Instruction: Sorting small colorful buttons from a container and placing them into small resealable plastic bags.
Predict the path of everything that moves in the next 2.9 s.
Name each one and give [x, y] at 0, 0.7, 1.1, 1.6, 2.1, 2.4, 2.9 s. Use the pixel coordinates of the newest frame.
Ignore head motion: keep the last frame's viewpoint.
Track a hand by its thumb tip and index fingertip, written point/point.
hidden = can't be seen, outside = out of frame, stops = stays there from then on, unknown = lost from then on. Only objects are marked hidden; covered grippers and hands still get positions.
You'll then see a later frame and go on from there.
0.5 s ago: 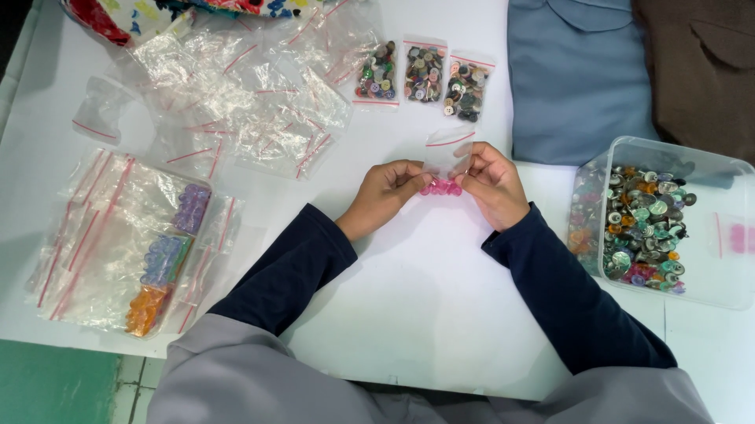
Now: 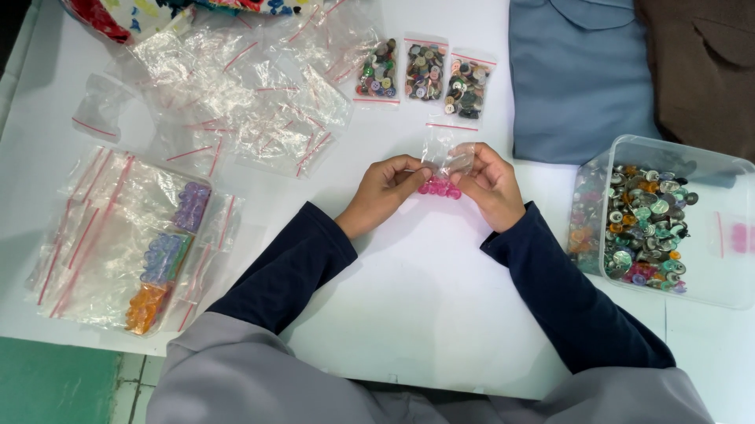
small clear zip bag of pink buttons: [446, 161] [442, 165] [446, 169] [430, 198] stops
left hand: [426, 171]/[433, 175] [427, 176]/[428, 182] [430, 181]/[429, 183] [434, 180]/[441, 183] [422, 165]/[432, 178] [431, 172]/[435, 190] [422, 165]/[424, 192]
right hand: [454, 177]/[454, 157] [448, 181]/[451, 156] [450, 185]/[450, 162] [450, 174]/[444, 190] [456, 170]/[453, 190] [451, 173]/[458, 199] [455, 168]/[451, 194]

